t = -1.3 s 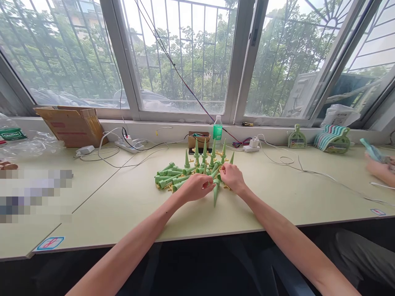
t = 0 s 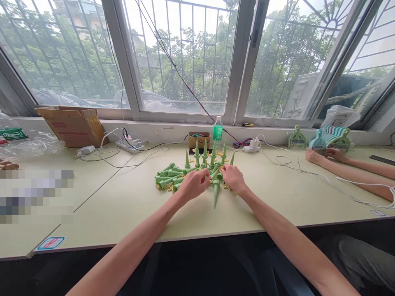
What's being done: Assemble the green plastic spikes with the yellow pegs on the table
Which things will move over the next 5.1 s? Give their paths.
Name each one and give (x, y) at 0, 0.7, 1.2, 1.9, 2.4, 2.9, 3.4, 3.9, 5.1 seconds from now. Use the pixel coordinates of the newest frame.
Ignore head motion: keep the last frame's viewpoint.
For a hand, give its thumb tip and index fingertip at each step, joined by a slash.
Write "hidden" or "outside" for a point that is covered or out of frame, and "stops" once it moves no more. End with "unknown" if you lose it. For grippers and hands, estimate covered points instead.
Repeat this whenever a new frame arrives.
small yellow peg: hidden (223, 165) (215, 167) (209, 171) stops
left hand: (209, 178)/(207, 180) (209, 177)/(205, 180) (208, 172)/(205, 174) (209, 172)/(206, 174) (208, 171)/(206, 173) (210, 173)/(207, 175) (207, 171)/(205, 173) (210, 172)/(206, 175) (207, 170)/(204, 173)
right hand: (223, 169)/(223, 173) (223, 166)/(223, 171) (216, 167)/(216, 172) (211, 172)/(212, 175) (211, 171)/(211, 175) (211, 170)/(216, 180) (210, 173)/(210, 175) (210, 171)/(216, 181) (209, 174)/(208, 174)

